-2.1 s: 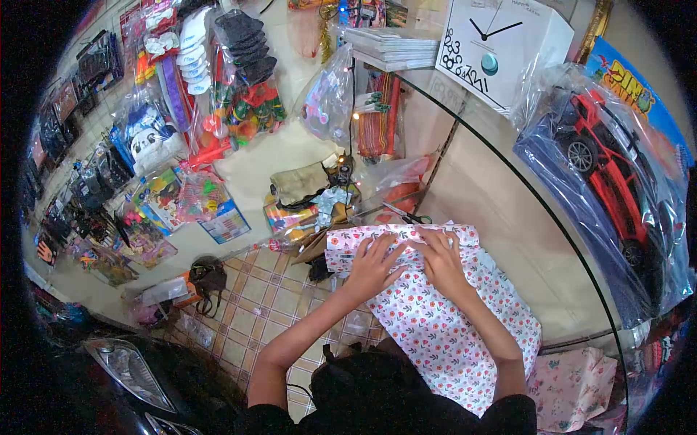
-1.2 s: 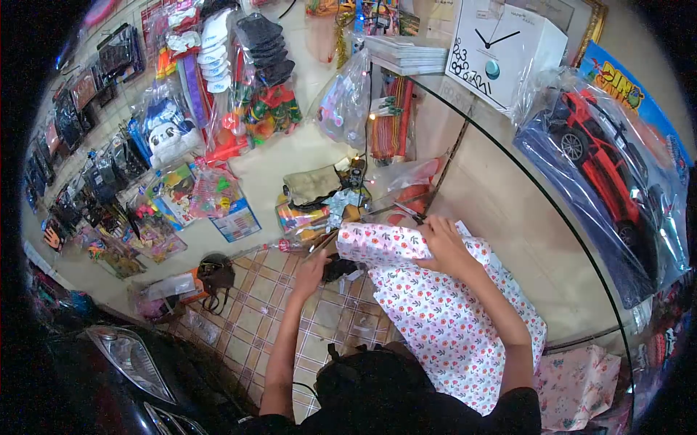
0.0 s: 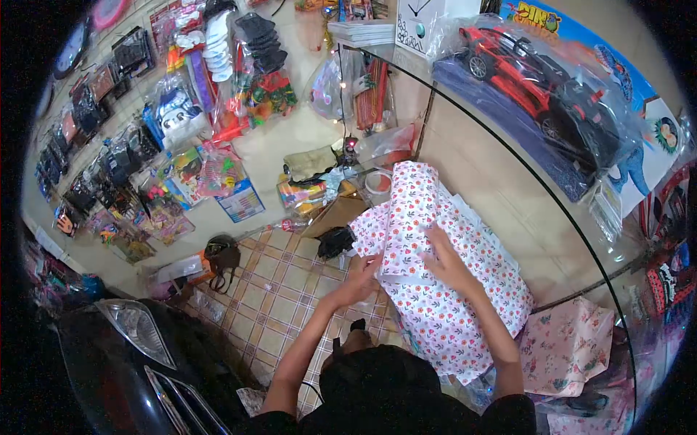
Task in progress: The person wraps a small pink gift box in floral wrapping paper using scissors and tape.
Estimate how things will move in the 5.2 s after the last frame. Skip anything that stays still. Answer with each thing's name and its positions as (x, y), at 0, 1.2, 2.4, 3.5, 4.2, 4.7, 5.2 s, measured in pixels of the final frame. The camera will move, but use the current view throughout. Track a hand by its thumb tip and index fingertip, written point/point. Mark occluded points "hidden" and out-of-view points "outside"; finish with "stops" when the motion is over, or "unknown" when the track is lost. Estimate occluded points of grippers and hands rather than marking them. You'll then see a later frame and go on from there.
left hand: (375, 284)/(381, 254) (399, 259)/(405, 233) (402, 263)/(396, 267) (398, 255)/(402, 246) (399, 256)/(406, 249) stops
right hand: (424, 257)/(425, 228) (423, 283)/(427, 242) (412, 259)/(409, 250) (413, 259)/(409, 249) (418, 261)/(416, 256) (431, 268)/(424, 258) (435, 272)/(427, 255)

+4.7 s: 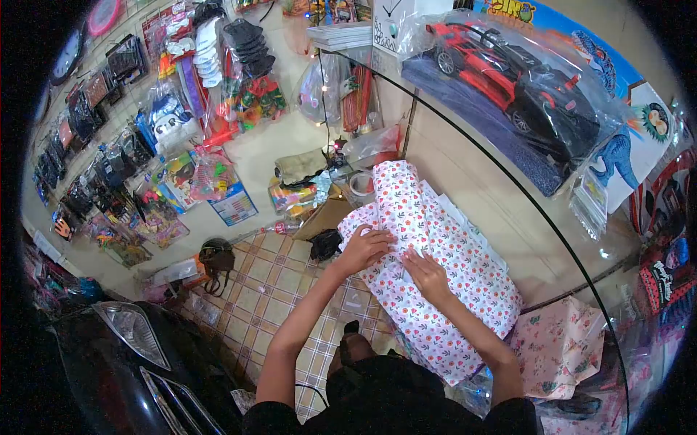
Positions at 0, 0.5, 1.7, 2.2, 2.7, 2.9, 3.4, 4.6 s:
left hand: (382, 257)/(389, 251) (384, 259)/(391, 248) (384, 260)/(382, 260) (385, 258)/(384, 261) (387, 257)/(385, 262) (381, 254)/(376, 259) (394, 288)/(397, 269) (401, 282)/(405, 267)
right hand: (414, 269)/(407, 258) (419, 272)/(410, 255) (389, 284)/(395, 262) (393, 283)/(397, 262) (408, 289)/(413, 276) (399, 294)/(402, 276) (441, 275)/(434, 268) (424, 277)/(412, 267)

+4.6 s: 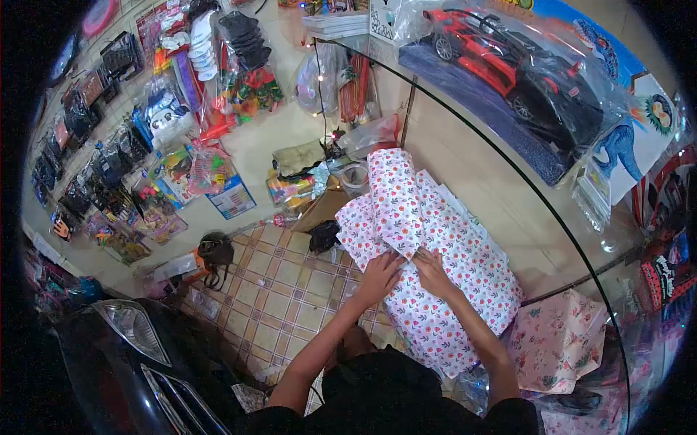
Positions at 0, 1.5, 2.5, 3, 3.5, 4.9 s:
left hand: (400, 274)/(403, 258) (404, 276)/(405, 261) (403, 276)/(404, 261) (400, 278)/(401, 264) (400, 280)/(403, 269) (401, 252)/(395, 260)
right hand: (423, 269)/(411, 258) (420, 272)/(431, 267) (427, 273)/(416, 260) (421, 273)/(410, 261) (427, 263)/(414, 257) (414, 249)/(414, 239)

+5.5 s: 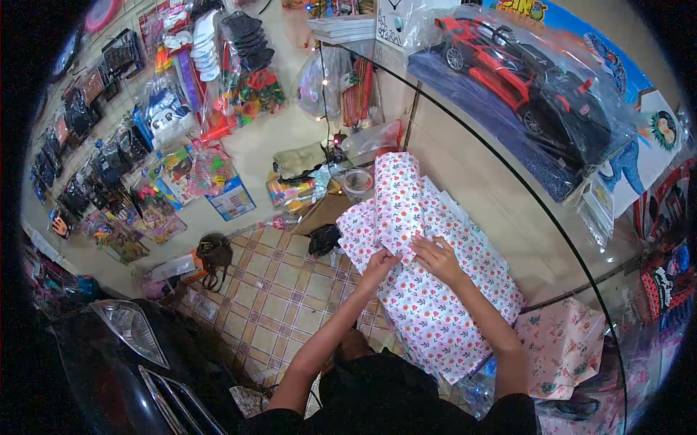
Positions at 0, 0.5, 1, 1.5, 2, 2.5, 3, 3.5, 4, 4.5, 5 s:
left hand: (401, 256)/(395, 263) (406, 263)/(396, 261) (402, 260)/(395, 255) (397, 257)/(397, 260) (396, 255)/(385, 247) (377, 269)/(380, 258) (380, 268)/(385, 258) (382, 266)/(384, 259) (382, 272)/(386, 262) (390, 248)/(392, 219) (386, 247)/(385, 251)
right hand: (415, 258)/(412, 245) (409, 257)/(410, 248) (413, 256)/(410, 246) (420, 252)/(417, 256) (409, 257)/(406, 262) (420, 274)/(413, 264) (403, 276)/(406, 264) (404, 270)/(406, 263) (405, 238)/(408, 205) (399, 246)/(400, 208) (418, 248)/(412, 258)

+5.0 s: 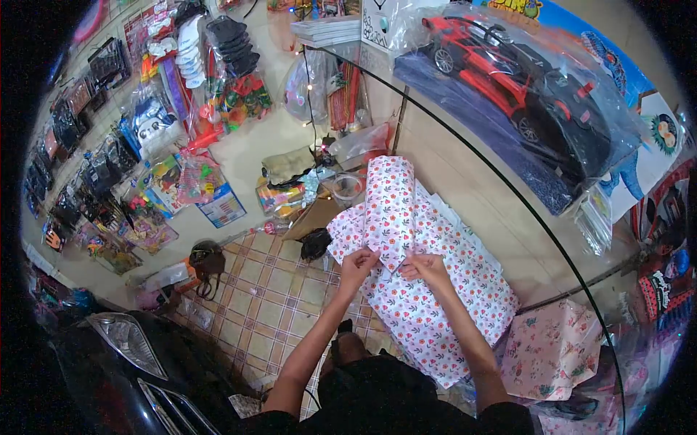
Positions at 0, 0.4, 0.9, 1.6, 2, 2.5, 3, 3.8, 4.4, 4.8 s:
left hand: (377, 255)/(376, 259) (380, 256)/(378, 262) (389, 267)/(385, 273) (383, 266)/(379, 269) (380, 264)/(379, 260) (373, 263)/(375, 256) (367, 261)/(367, 258) (364, 250)/(348, 242) (365, 258)/(369, 260) (382, 257)/(385, 258)
right hand: (409, 254)/(404, 264) (398, 259)/(397, 264) (397, 256)/(399, 265) (404, 254)/(415, 264) (392, 265)/(393, 253) (387, 265)/(389, 253) (386, 263)/(389, 254) (388, 260)/(388, 255) (391, 262)/(396, 255) (405, 252)/(402, 255)

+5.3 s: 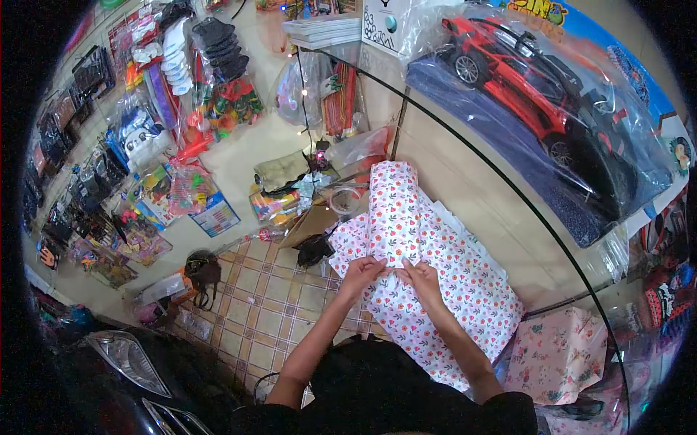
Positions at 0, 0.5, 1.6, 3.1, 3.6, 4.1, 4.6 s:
left hand: (383, 263)/(384, 268) (382, 264)/(381, 271) (383, 265)/(375, 263) (387, 266)/(379, 273) (388, 266)/(379, 272) (385, 267)/(376, 271) (377, 263)/(356, 250)
right hand: (406, 262)/(409, 273) (403, 265)/(410, 274) (406, 267)/(402, 277) (404, 265)/(401, 274) (407, 261)/(404, 272) (390, 268)/(387, 227) (385, 267)/(381, 228)

